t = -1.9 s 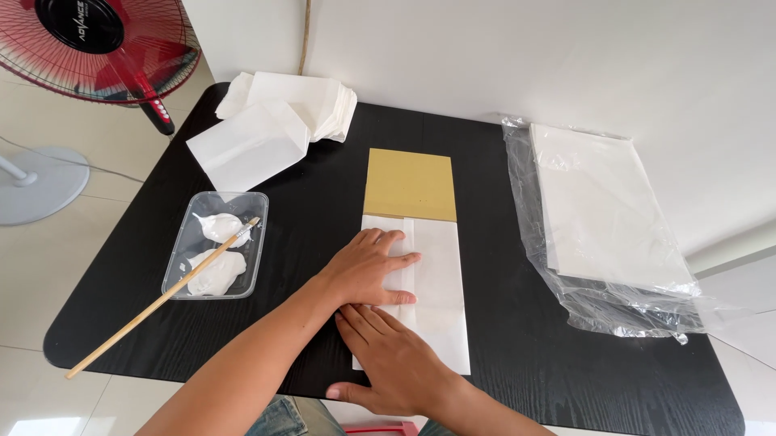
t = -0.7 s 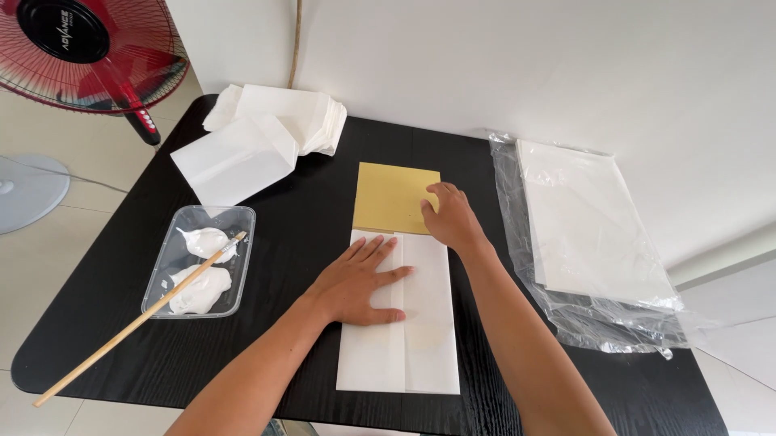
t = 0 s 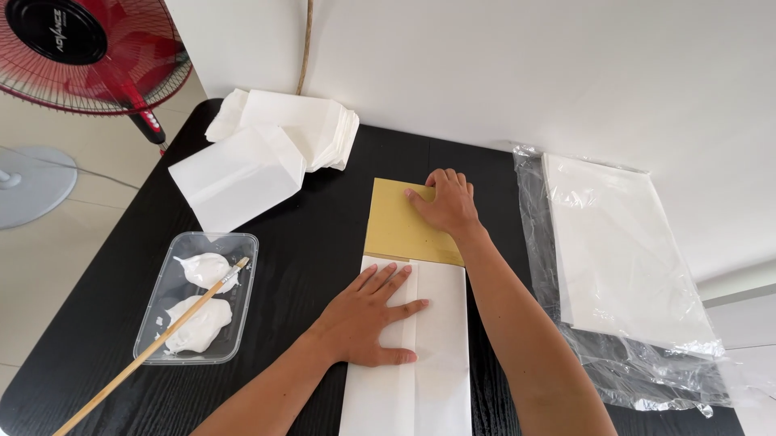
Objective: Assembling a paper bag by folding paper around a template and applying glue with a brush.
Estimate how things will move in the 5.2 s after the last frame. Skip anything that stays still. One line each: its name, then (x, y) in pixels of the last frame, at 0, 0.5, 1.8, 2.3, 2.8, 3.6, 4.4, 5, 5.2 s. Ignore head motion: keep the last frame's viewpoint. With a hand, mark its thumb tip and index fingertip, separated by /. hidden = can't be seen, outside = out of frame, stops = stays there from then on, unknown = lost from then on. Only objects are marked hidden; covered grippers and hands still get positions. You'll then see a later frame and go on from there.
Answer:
white paper sheet: (409, 349) (407, 354) (406, 357) (397, 359) (399, 358) (399, 357) (401, 356) (412, 338) (414, 342)
left hand: (417, 354)/(429, 301) (417, 355)/(426, 305) (431, 353)/(424, 289) (431, 352)/(421, 289) (431, 351)/(420, 287) (433, 348)/(424, 286) (428, 346)/(423, 284) (439, 329)/(421, 273) (441, 335)/(422, 278)
right hand: (408, 191)/(427, 190) (413, 199)/(427, 189) (428, 203)/(446, 190) (407, 193)/(439, 206) (411, 188)/(440, 202) (417, 206)/(426, 197) outside/(417, 409) (399, 424)/(443, 365) outside/(437, 401)

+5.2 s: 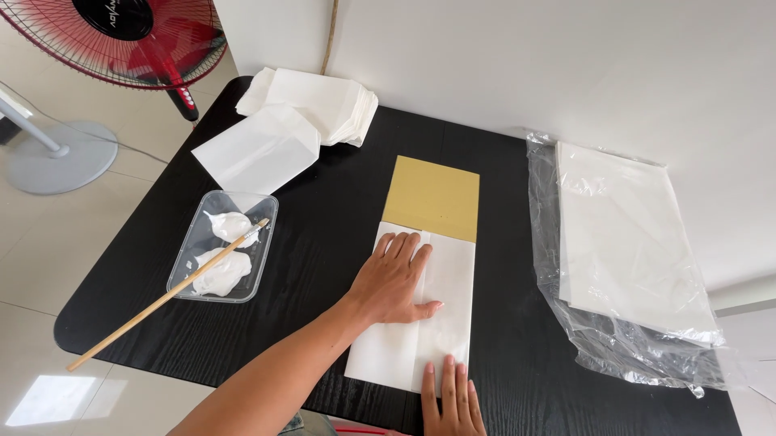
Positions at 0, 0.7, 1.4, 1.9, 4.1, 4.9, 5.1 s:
white paper sheet: (413, 308) (420, 309) (419, 299) (420, 274) hidden (419, 276) (421, 274)
wooden glue brush: (169, 294) (169, 294) (169, 294) (169, 294) (302, 217) (554, 238) (574, 274)
left hand: (439, 304)/(425, 249) (402, 348)/(404, 315) (417, 293)/(409, 254) (430, 299)/(425, 255) unknown
right hand: (382, 425)/(431, 364) (383, 408)/(396, 351) (430, 285)/(452, 259) (427, 258)/(447, 231) (314, 162)/(303, 176) (612, 242)/(604, 243) (638, 281)/(628, 281)

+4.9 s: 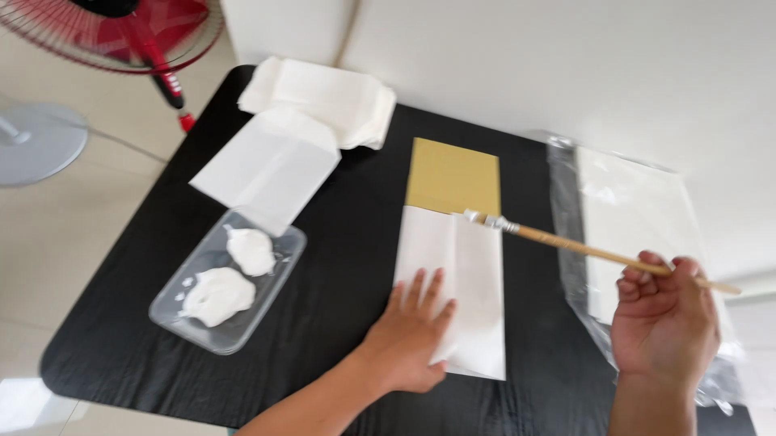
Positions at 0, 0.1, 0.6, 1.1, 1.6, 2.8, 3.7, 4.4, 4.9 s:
white paper sheet: (452, 291) (454, 288) (458, 319) (453, 316) (467, 325) (453, 313) (454, 309) (471, 315) (427, 332)
yellow cardboard template: (453, 178) (453, 178) (453, 178) (453, 178) (453, 178) (453, 178) (453, 178) (450, 217) (467, 236)
wooden glue brush: (600, 253) (622, 291) (672, 357) (712, 392) (726, 410) (697, 400) outside outside outside
left hand: (443, 367)/(456, 301) (438, 365)/(454, 310) (436, 396)/(453, 343) (465, 376)/(482, 350) (499, 312)/(435, 259) (464, 326)/(458, 285) (502, 267)/(453, 270) (493, 301)/(490, 267) (470, 350)/(483, 290)
right hand: (676, 263)/(671, 266) (703, 305)/(693, 305) (775, 391)/(756, 384) outside outside outside outside outside outside

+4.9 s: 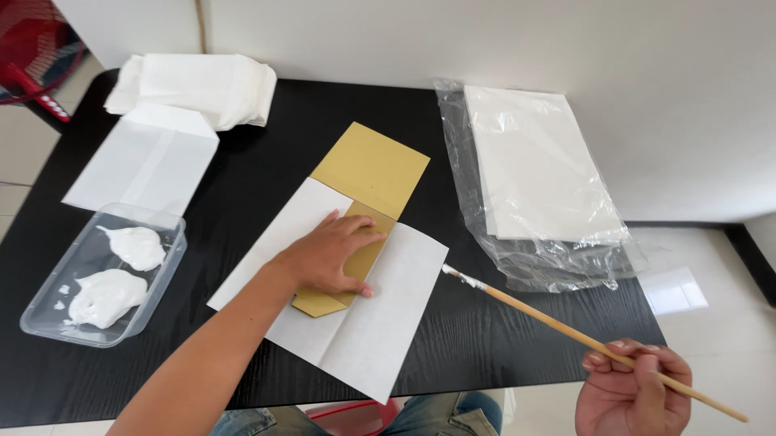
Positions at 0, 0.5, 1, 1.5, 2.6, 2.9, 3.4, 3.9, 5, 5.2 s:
wooden glue brush: (594, 343) (564, 349) (541, 338) (531, 340) (542, 341) (548, 332) (554, 344) (549, 346) (511, 350) (530, 355)
left hand: (375, 294)/(384, 238) (412, 280)/(419, 239) (416, 281)/(426, 244) (418, 284)/(429, 247) (424, 292)/(429, 247) (424, 293)/(429, 247) (425, 293)/(429, 246) (418, 274)/(429, 246) (413, 269)/(429, 245) (412, 270)/(433, 248)
right hand: (649, 355)/(649, 353) (577, 358)/(571, 341) (529, 335)/(530, 331) (515, 337)/(516, 335) (522, 337)/(525, 335) (530, 327)/(534, 327) (528, 335)/(531, 339) (526, 337)/(528, 340) (493, 340)/(493, 336) (504, 343)/(506, 336)

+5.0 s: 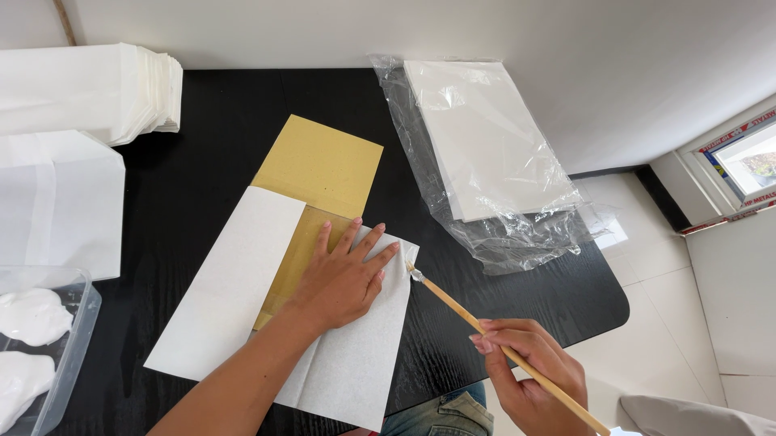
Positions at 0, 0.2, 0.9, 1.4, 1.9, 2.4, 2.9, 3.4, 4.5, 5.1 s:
wooden glue brush: (508, 350) (530, 355) (499, 355) (511, 333) (527, 364) (508, 336) (504, 391) (538, 378) (432, 398) (431, 389)
right hand: (487, 343)/(487, 339) (502, 346)/(502, 339) (475, 347)/(470, 341) (490, 330)/(486, 322) (494, 353)/(490, 346) (485, 330)/(482, 324) (486, 391)/(476, 383) (514, 369)/(507, 358) outside outside/(429, 417)

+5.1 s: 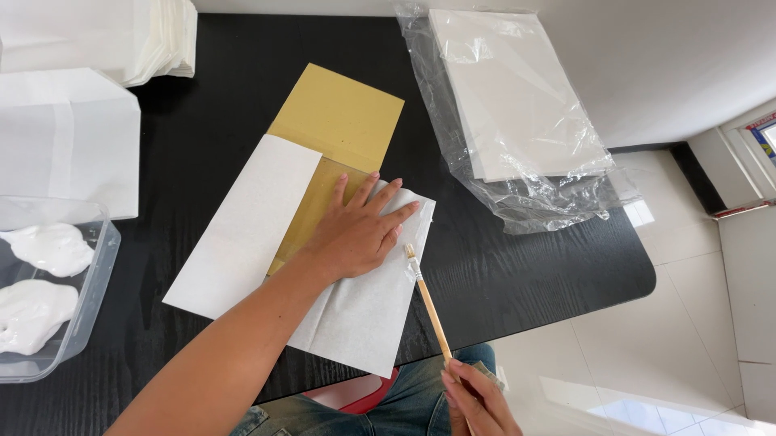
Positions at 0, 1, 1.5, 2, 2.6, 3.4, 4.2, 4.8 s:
wooden glue brush: (444, 348) (435, 355) (441, 342) (475, 336) (495, 362) (534, 300) (519, 359) (492, 413)
right hand: (437, 401)/(441, 373) (428, 410)/(437, 381) (435, 392)/(433, 369) (482, 384)/(482, 362) (511, 400)/(504, 377) (516, 302)/(506, 290) (518, 374)/(503, 359) outside/(496, 430)

